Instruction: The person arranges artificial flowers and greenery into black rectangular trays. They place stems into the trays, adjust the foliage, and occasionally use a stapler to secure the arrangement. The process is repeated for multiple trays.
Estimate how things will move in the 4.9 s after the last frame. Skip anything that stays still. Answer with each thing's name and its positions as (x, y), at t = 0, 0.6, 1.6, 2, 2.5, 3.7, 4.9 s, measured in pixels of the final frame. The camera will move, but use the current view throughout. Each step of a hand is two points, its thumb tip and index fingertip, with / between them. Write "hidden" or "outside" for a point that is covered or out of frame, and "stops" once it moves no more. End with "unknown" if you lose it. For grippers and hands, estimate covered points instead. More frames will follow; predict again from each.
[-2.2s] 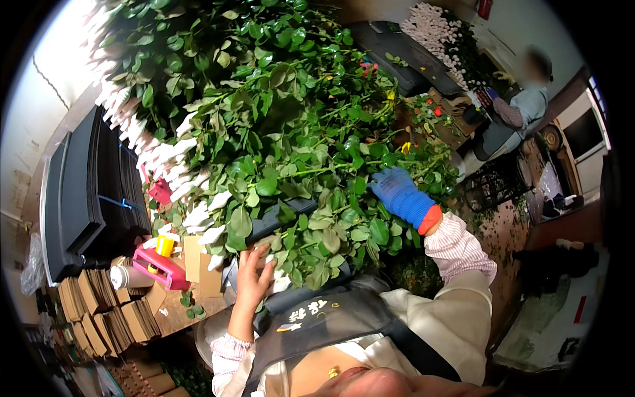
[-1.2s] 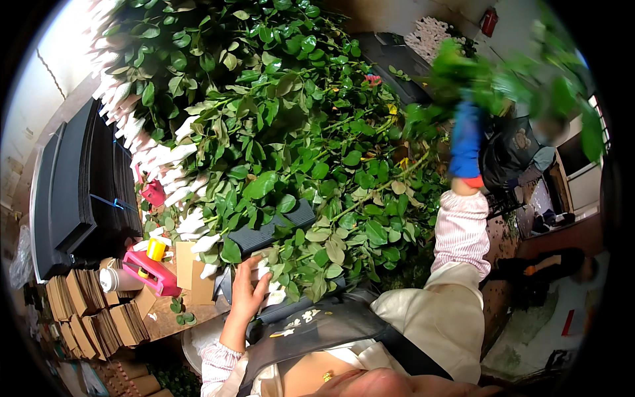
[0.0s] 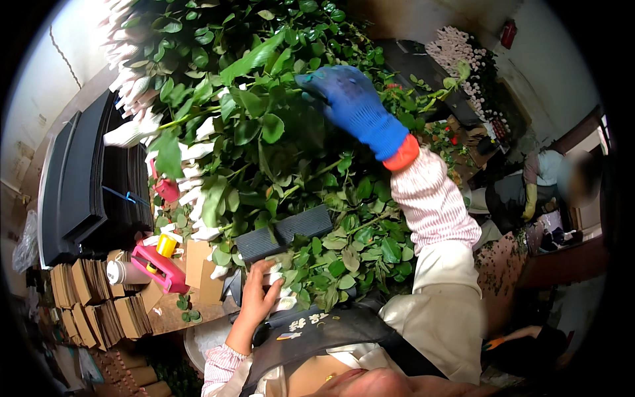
long-stemmed rose with white net sleeve: (253, 101) (294, 89) (294, 89) (294, 89) (294, 89) hidden hidden
long-stemmed pink rose with leaves: (298, 185) (300, 177) (306, 244) (300, 262) (297, 254) stops
bunch of pink roses with leaves: (332, 270) (332, 270) (332, 270) (332, 270) (332, 270) (317, 278) (314, 276)
white foam net sleeves: (283, 296) (283, 296) (283, 296) (283, 296) (283, 296) (264, 273) (261, 299)
left hand: (282, 282)/(271, 264) (282, 282)/(272, 263) (287, 277)/(275, 257) (284, 275)/(271, 261) (280, 263)/(270, 260) (247, 275)/(251, 284) (264, 294)/(265, 301)
right hand: (313, 98)/(302, 83) (316, 171)/(314, 167) (400, 201)/(376, 197) (351, 236)/(334, 216) (307, 261)/(299, 242) (304, 258)/(305, 245) (313, 277)/(315, 255)

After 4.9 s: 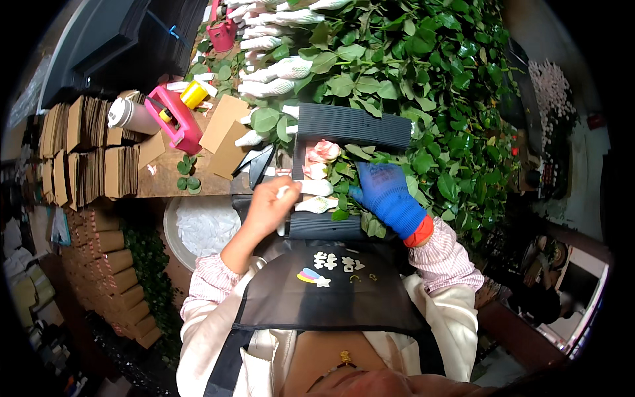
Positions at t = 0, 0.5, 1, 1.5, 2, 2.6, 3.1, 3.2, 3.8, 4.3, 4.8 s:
long-stemmed pink rose with leaves: (361, 156) (361, 156) (361, 156) (361, 156) (361, 156) (361, 156) (361, 153) (364, 152) (340, 150) (351, 154) hidden
white foam net sleeves: (288, 191) (270, 221) (196, 219) hidden hidden hidden hidden hidden hidden hidden hidden
brown cardboard piece: (224, 124) (224, 124) (224, 124) (224, 124) (224, 124) (224, 124) (224, 124) (224, 124) (224, 124) (219, 132) (334, 180)
left hand: (293, 185)/(289, 194) (306, 207)/(294, 205) (229, 224)/(219, 223) (307, 205)/(309, 157) (324, 211)/(309, 154) (327, 195)/(319, 165) (325, 180)/(312, 154) (323, 175)/(313, 151) (328, 170)/(318, 154) (222, 158)/(211, 151) (305, 182)/(298, 164)
right hand: (350, 191)/(362, 170) (342, 211)/(350, 200) (343, 211)/(352, 203) (346, 209)/(349, 202) (342, 200)/(346, 186) (342, 186)/(344, 173) (340, 174)/(342, 158) (339, 175)/(341, 160) (345, 170)/(335, 145) (355, 190)/(351, 163) (349, 178)/(347, 183)

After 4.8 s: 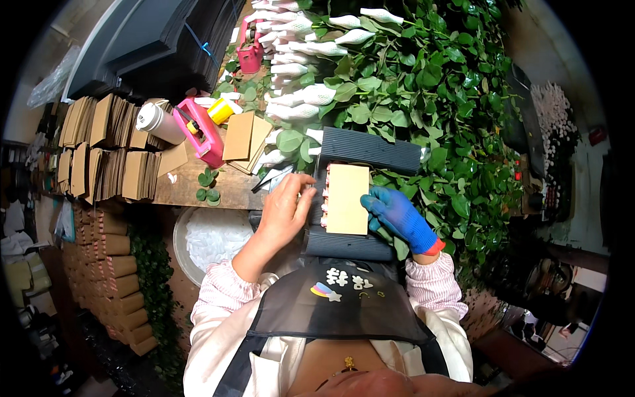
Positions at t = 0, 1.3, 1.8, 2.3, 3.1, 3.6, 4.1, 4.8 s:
brown cardboard piece: (348, 199) (344, 172) hidden hidden hidden hidden hidden hidden
black and silver stapler: (275, 180) (275, 180) (275, 180) (279, 180) (310, 204) (288, 211) (296, 203) (302, 165)
left hand: (322, 200)/(317, 183) (344, 216)/(352, 200) (346, 217)/(353, 203) (288, 192)/(274, 173) (292, 226)/(296, 203) (270, 216)/(271, 202) (287, 212)/(285, 206) (294, 157)/(295, 151)
right hand: (362, 198)/(359, 204) (359, 190)/(362, 183) (376, 180)/(362, 156) (369, 215)/(353, 192) (370, 216)/(354, 190) (375, 213)/(354, 191) (378, 212)/(357, 189) (373, 214)/(356, 192)

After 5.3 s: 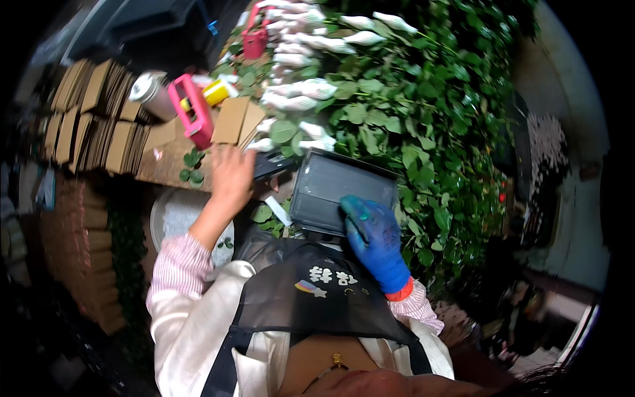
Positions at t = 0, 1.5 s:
left hand: (253, 178)/(253, 153) (341, 218)/(364, 195)
right hand: (344, 228)/(344, 199) (369, 258)/(391, 232)

